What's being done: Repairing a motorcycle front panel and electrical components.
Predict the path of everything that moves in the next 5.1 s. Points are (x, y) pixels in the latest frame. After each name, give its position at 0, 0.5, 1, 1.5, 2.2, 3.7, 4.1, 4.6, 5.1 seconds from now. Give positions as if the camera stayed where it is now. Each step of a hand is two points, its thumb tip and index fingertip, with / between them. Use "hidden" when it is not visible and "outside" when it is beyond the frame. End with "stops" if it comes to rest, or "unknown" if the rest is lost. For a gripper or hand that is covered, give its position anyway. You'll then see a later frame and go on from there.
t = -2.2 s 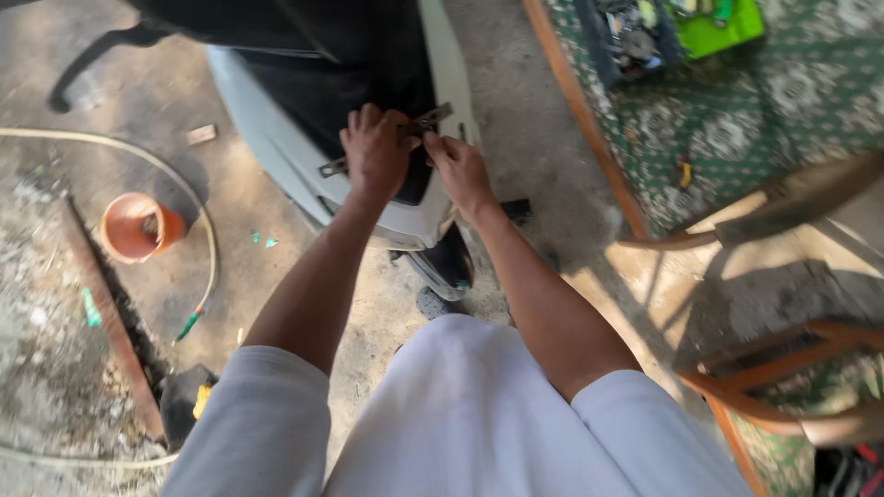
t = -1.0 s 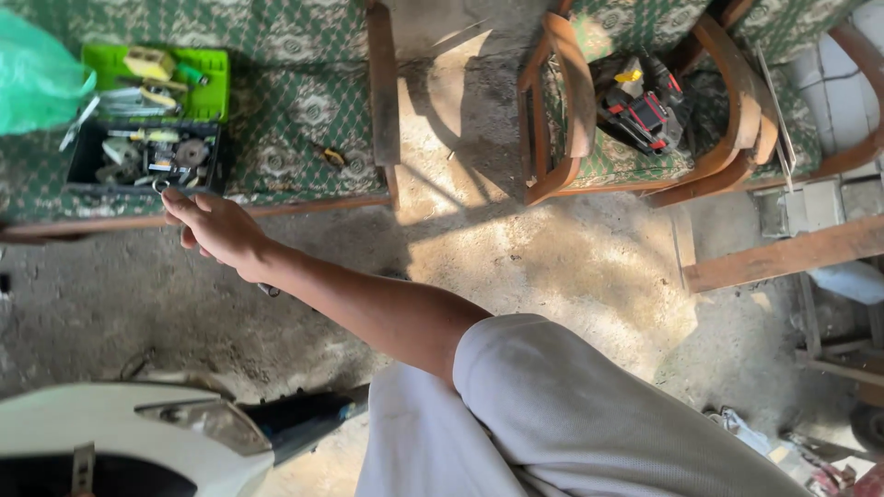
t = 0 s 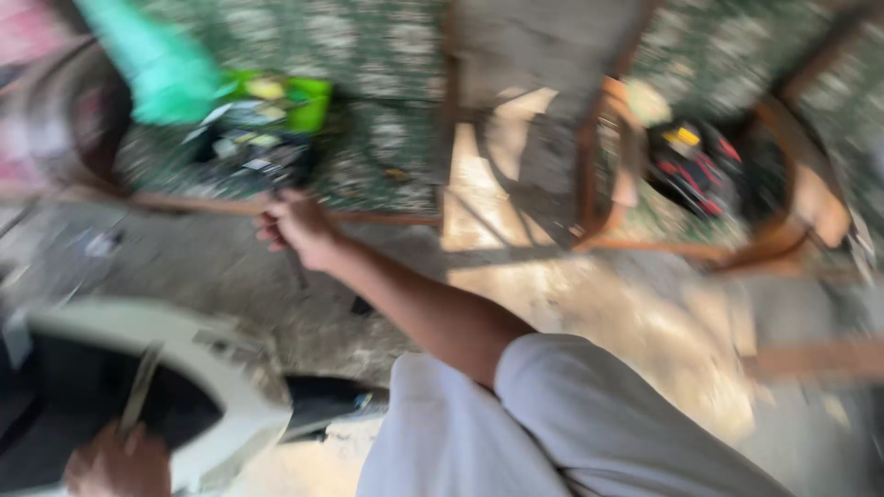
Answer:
metal double-ended ring wrench: (287, 235) (183, 403) (184, 387) (162, 363) (174, 363) (153, 358) (155, 359) (151, 360) (160, 370)
left hand: (134, 442)/(122, 445) (149, 457)/(124, 466) (150, 437)/(142, 436) (144, 418)/(140, 419) (138, 412)/(137, 416) (134, 416)/(122, 423) (129, 416)/(121, 423) (124, 416)/(118, 421) (117, 414)/(112, 418)
right hand: (263, 196)/(257, 207) (156, 408)/(151, 412) (153, 397)/(169, 401) (145, 388)/(134, 395) (135, 405)/(133, 398) (126, 411)/(119, 413) (129, 411)/(122, 411) stops

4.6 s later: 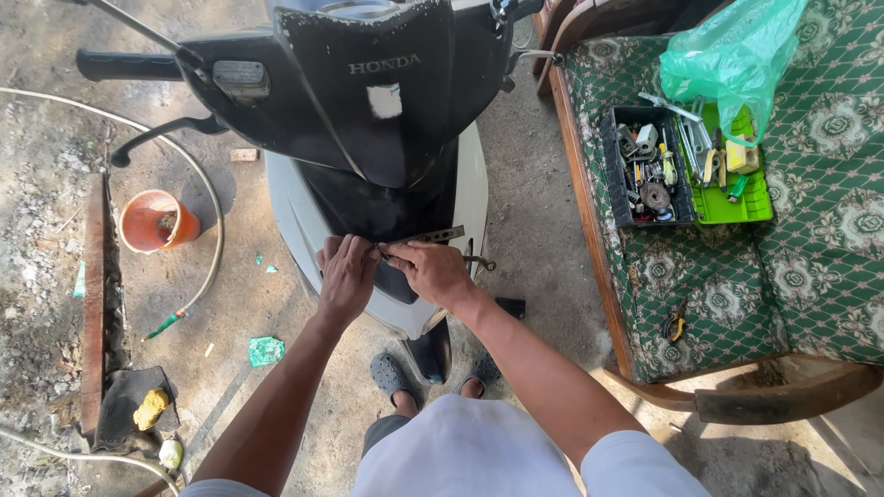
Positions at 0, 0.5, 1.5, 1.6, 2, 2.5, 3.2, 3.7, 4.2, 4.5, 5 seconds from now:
metal double-ended ring wrench: (438, 257) (431, 269) (440, 234) (438, 235) (441, 239) (441, 247) (442, 254) (448, 264) (450, 272) (446, 274) (429, 282)
left hand: (377, 252)/(371, 249) (380, 248)/(374, 246) (384, 257)/(375, 249) (384, 256)/(375, 251) (384, 257)/(371, 251) (384, 257)/(373, 253) (384, 251)/(373, 246) (388, 244)/(386, 239) (397, 248)/(391, 245) (396, 245)/(393, 238) (398, 241)/(395, 236)
right hand: (389, 261)/(382, 247) (390, 264)/(385, 249) (393, 260)/(386, 253) (391, 256)/(384, 252) (395, 258)/(385, 253) (393, 260)/(385, 252) (393, 258)/(388, 246) (406, 256)/(405, 240) (407, 260)/(403, 244) (408, 260)/(406, 243) (409, 259)/(414, 243)

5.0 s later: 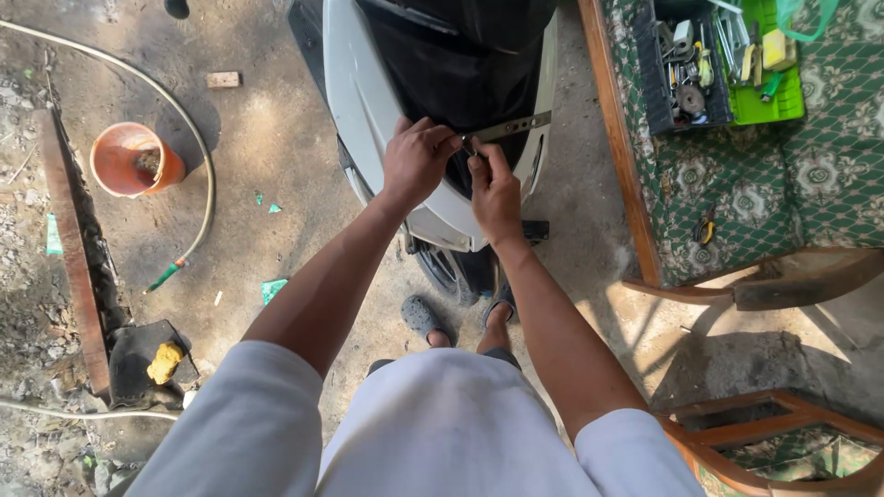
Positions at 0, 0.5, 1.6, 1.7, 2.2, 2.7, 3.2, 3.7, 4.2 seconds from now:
metal double-ended ring wrench: (492, 182) (513, 173) (482, 177) (484, 175) (515, 185) (526, 152) (512, 163) (497, 182) (533, 157)
right hand: (471, 157)/(474, 141) (481, 148)/(481, 134) (470, 152)/(471, 139) (472, 152)/(474, 138) (499, 154)/(495, 152) (470, 142)/(478, 139) (466, 146)/(471, 149) (476, 141)/(464, 164) (477, 146)/(489, 155)

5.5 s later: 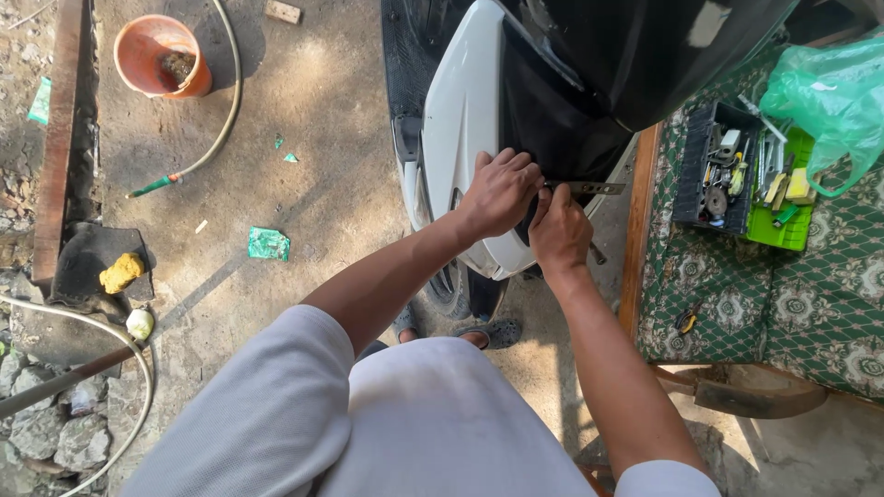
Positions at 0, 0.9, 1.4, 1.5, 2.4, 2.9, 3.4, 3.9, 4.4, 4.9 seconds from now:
metal double-ended ring wrench: (572, 222) (571, 213) (584, 189) (584, 189) (549, 221) (599, 216) (602, 205) (559, 211) (567, 200) (562, 179)
left hand: (537, 183)/(527, 188) (524, 168)/(525, 167) (526, 163)/(523, 165) (525, 164)/(523, 165) (527, 174)/(526, 172) (539, 192)/(549, 169) (545, 177)/(556, 171) (547, 182)/(554, 172) (502, 157)/(499, 155) (505, 155)/(499, 156)
right hand: (535, 191)/(550, 203) (534, 178)/(546, 188) (533, 174)/(554, 178) (533, 174)/(554, 179) (545, 180)/(546, 192) (572, 182)/(586, 188) (559, 178)/(577, 188) (559, 170)/(554, 190) (518, 176)/(535, 182) (506, 166)/(530, 170)

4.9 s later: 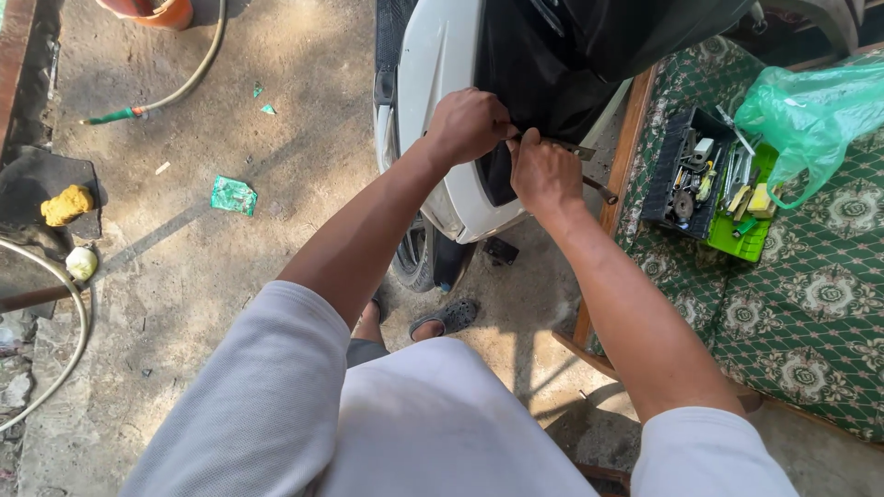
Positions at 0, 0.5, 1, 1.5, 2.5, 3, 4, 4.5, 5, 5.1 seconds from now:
metal double-ended ring wrench: (564, 166) (533, 183) (553, 203) (604, 187) (579, 202) (576, 173) (528, 196) (573, 215) (601, 212) (600, 214)
left hand: (511, 132)/(505, 131) (518, 128)/(508, 131) (525, 132)/(516, 132) (560, 163)/(587, 93) (520, 147)/(542, 96) (508, 142)/(506, 141) (523, 141)/(506, 151) (530, 161)/(532, 144) (568, 173)/(566, 167) (568, 172)/(565, 166)
right hand: (510, 143)/(533, 151) (508, 146)/(526, 156) (538, 154)/(542, 170) (561, 159)/(575, 164) (564, 158)/(562, 169) (516, 156)/(536, 160) (517, 149)/(525, 171) (567, 178)/(561, 187) (568, 180)/(573, 178) (565, 183)/(570, 183)

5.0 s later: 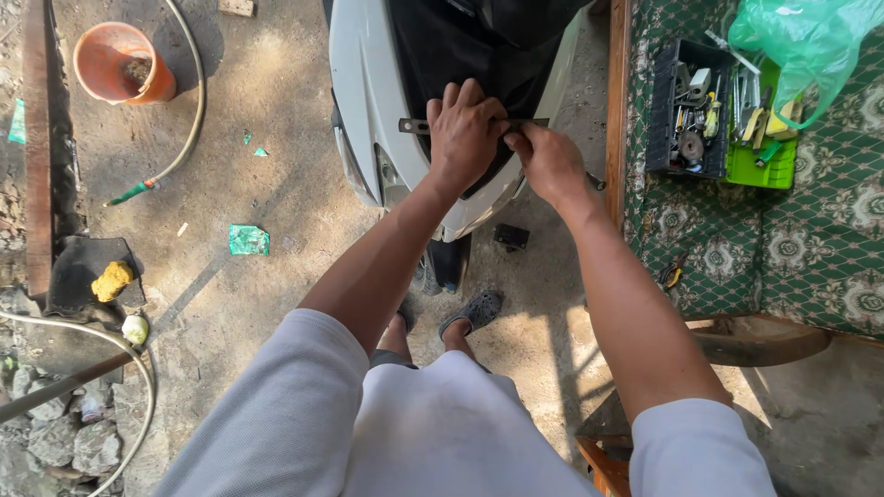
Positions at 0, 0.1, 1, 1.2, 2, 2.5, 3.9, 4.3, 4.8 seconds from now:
metal double-ended ring wrench: (554, 156) (554, 157) (510, 178) (512, 180) (526, 183) (527, 174) (541, 149) (509, 187) (537, 185)
left hand: (505, 126)/(500, 121) (505, 125)/(500, 120) (498, 126)/(507, 122) (494, 128)/(504, 124) (497, 134)/(495, 127) (484, 131)/(484, 123) (486, 135)/(482, 125) stops
right hand: (510, 133)/(517, 131) (507, 138)/(516, 137) (508, 144)/(488, 156) (512, 146)/(489, 154) (500, 147)/(493, 158) (491, 143)/(489, 152) (487, 137)/(491, 149) (486, 145)/(477, 160) (531, 142)/(520, 153)

